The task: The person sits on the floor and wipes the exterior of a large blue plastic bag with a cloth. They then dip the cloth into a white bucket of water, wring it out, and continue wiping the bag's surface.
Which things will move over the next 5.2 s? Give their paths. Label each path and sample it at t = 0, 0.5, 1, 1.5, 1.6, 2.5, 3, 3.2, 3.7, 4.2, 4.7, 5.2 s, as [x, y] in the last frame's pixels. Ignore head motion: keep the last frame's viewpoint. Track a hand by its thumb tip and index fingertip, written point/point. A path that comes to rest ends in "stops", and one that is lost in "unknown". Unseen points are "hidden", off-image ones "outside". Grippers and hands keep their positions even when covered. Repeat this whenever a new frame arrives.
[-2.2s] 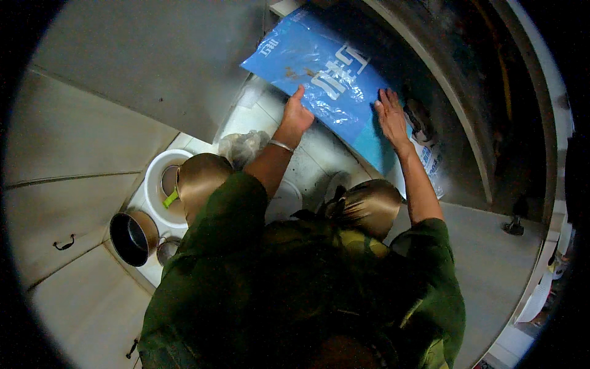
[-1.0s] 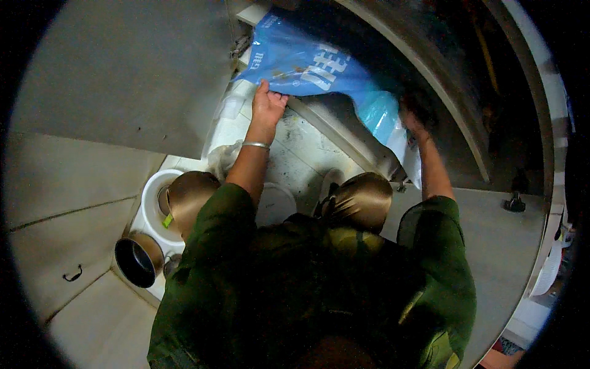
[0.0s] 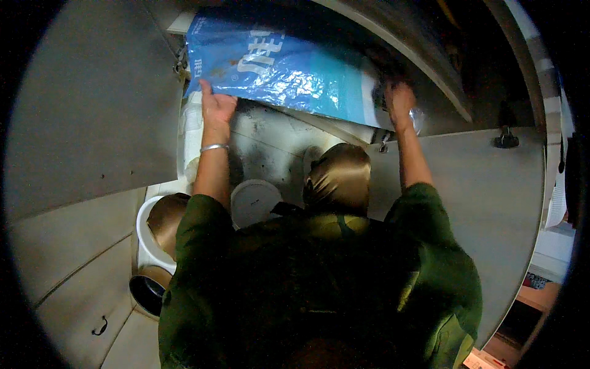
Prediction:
large blue plastic bag: [304, 66] [298, 69] [304, 73] [304, 70] [304, 72] [303, 84] [308, 71] [303, 74] [310, 59] [277, 66] [298, 66] [297, 67]
gray striped cloth: [387, 89] [401, 69] [321, 63] [391, 87] [340, 64] [312, 70] [384, 132] [366, 103] [287, 87] [282, 61] [264, 46] [211, 68]
left hand: [207, 77]/[224, 70] [222, 78]/[236, 73] [245, 77]/[263, 72] [246, 77]/[265, 74] [249, 79]/[268, 76] [251, 80]/[274, 78] [247, 74]/[274, 71] [250, 79]/[276, 78] [250, 79]/[270, 75] [182, 76]/[199, 61] [200, 72]/[218, 56] [200, 71]/[218, 60]
right hand: [385, 81]/[392, 76] [379, 60]/[385, 58] [330, 71]/[335, 59] [389, 83]/[393, 80] [348, 76]/[348, 64] [330, 79]/[322, 66] [390, 130]/[395, 119] [382, 92]/[382, 84] [298, 65]/[296, 60] [286, 41]/[291, 25] [267, 45]/[271, 35] [220, 75]/[218, 64]

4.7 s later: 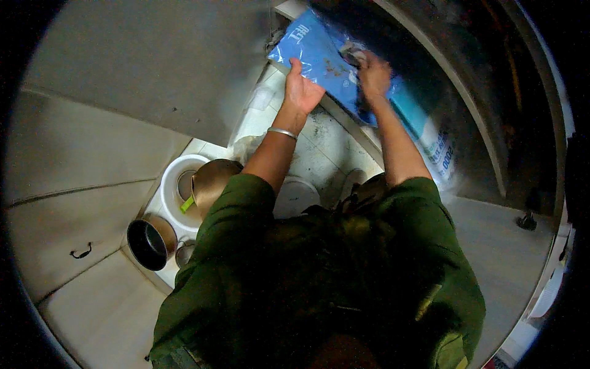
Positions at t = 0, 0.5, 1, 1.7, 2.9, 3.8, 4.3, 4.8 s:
large blue plastic bag: [383, 92] [380, 92] [381, 93] [391, 97] [394, 100] [398, 94] [383, 90] [375, 100]
gray striped cloth: [356, 59] [305, 58] [328, 51] [333, 61] [354, 86] [347, 74] [326, 77] [370, 67]
left hand: [291, 57]/[313, 49] [290, 56]/[312, 53] [290, 56]/[316, 50] [293, 52]/[329, 57] [301, 56]/[330, 61] [322, 72]/[340, 75] [304, 67]/[324, 69] [271, 57]/[288, 54]
right hand: [360, 59]/[365, 52] [311, 68]/[313, 57] [331, 68]/[335, 57] [324, 71]/[323, 62] [363, 59]/[358, 52] [370, 53]/[360, 45] [320, 109]/[332, 63] [373, 65]/[379, 58]

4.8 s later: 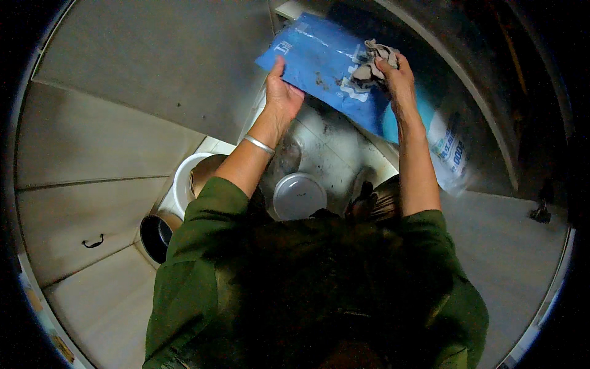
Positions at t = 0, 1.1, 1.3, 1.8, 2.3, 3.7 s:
large blue plastic bag: [380, 94] [387, 90] [385, 86] [373, 97] [375, 99] [393, 90]
gray striped cloth: [373, 63] [330, 65] [317, 73] [363, 61] [377, 64] [349, 70]
left hand: [277, 56]/[294, 53] [303, 63]/[330, 64] [297, 59]/[324, 62] [287, 60]/[316, 60] [259, 63]/[292, 51] [263, 56]/[296, 52]
right hand: [376, 60]/[383, 53] [333, 66]/[338, 52] [314, 83]/[318, 66] [368, 55]/[374, 49] [391, 51]/[387, 48] [355, 62]/[361, 56]

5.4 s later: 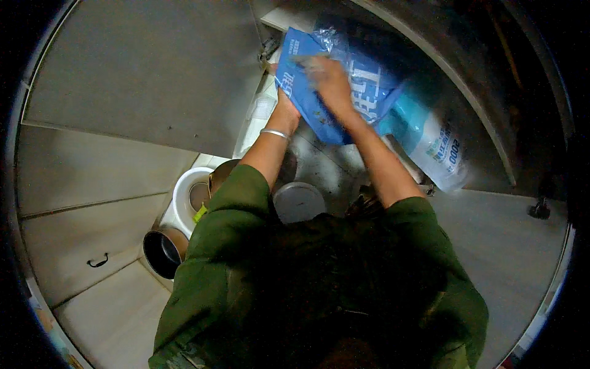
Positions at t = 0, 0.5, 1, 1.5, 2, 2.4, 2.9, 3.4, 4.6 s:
large blue plastic bag: [387, 92] [369, 100] [378, 100] [384, 98] [378, 100] [367, 108] [376, 99] [362, 97] [366, 95]
gray striped cloth: [311, 68] [363, 64] [328, 78] [342, 73] [308, 78] [375, 62] [329, 79] [345, 95] [339, 76]
left hand: [276, 63]/[309, 59] [279, 73]/[308, 73] [299, 70]/[324, 71] [285, 64]/[310, 60] [292, 61]/[311, 54] [267, 79]/[298, 76] [274, 85]/[297, 78] [273, 79]/[300, 70] [286, 80]/[308, 71]
right hand: [317, 74]/[319, 61] [371, 55]/[370, 49] [331, 76]/[332, 67] [347, 61]/[346, 55] [329, 63]/[323, 55] [395, 52]/[383, 45] [326, 79]/[328, 66] [353, 95]/[357, 82] [346, 85]/[342, 61]

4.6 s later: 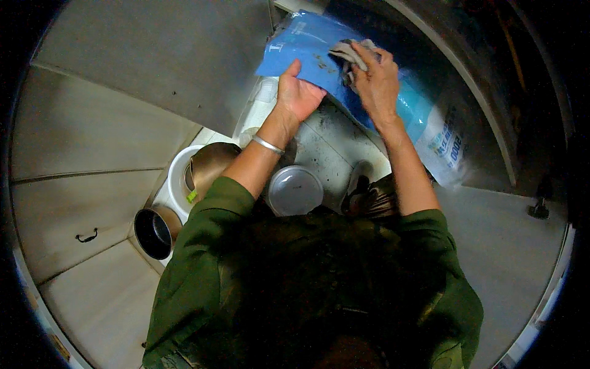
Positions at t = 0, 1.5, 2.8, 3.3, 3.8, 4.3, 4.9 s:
large blue plastic bag: [376, 81] [382, 88] [378, 89] [391, 85] stops
gray striped cloth: [352, 59] [340, 60] [356, 58] [344, 78] [351, 63] [324, 66] [345, 55]
left hand: [299, 58]/[322, 52] [300, 56]/[325, 51] [304, 55]/[326, 51] [305, 55]/[328, 50] [308, 55]/[332, 54] [306, 56]/[332, 54] [319, 59]/[344, 58]
right hand: [358, 69]/[356, 46] [342, 73]/[334, 53] [366, 48]/[360, 36] [355, 89]/[345, 74] [351, 61]/[350, 44] [338, 75]/[332, 56] [346, 62]/[344, 46]

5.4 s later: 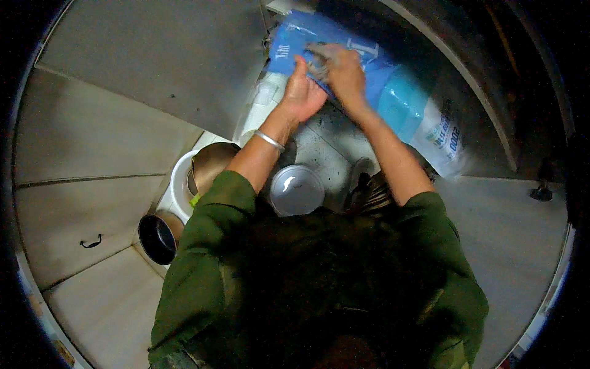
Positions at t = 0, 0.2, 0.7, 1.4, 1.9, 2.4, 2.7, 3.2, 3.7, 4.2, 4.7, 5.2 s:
large blue plastic bag: [378, 81] [377, 80] [373, 84] [373, 87] [374, 95] [382, 82] [383, 81] [385, 79] [390, 84] [386, 84] [379, 91] [383, 76]
gray striped cloth: [319, 61] [306, 69] [382, 51] [361, 63] [366, 63] [325, 66] [324, 74] [331, 69] [347, 65] [336, 65] [377, 59] [308, 53]
left hand: [300, 53]/[330, 53] [297, 53]/[326, 54] [286, 53]/[314, 49] [304, 61]/[322, 60] [321, 51]/[333, 52] [317, 54]/[337, 55] [315, 55]/[341, 58] [317, 55]/[343, 56] [315, 50]/[343, 52] [311, 50]/[339, 52] [307, 44]/[340, 46] [299, 51]/[319, 47]
right hand: [329, 63]/[329, 48] [314, 76]/[315, 60] [396, 41]/[385, 36] [364, 50]/[368, 45] [377, 46]/[374, 40] [334, 76]/[331, 61] [334, 82]/[332, 70] [337, 81]/[333, 70] [349, 75]/[347, 61] [344, 73]/[342, 61] [382, 48]/[383, 42] [319, 60]/[316, 41]

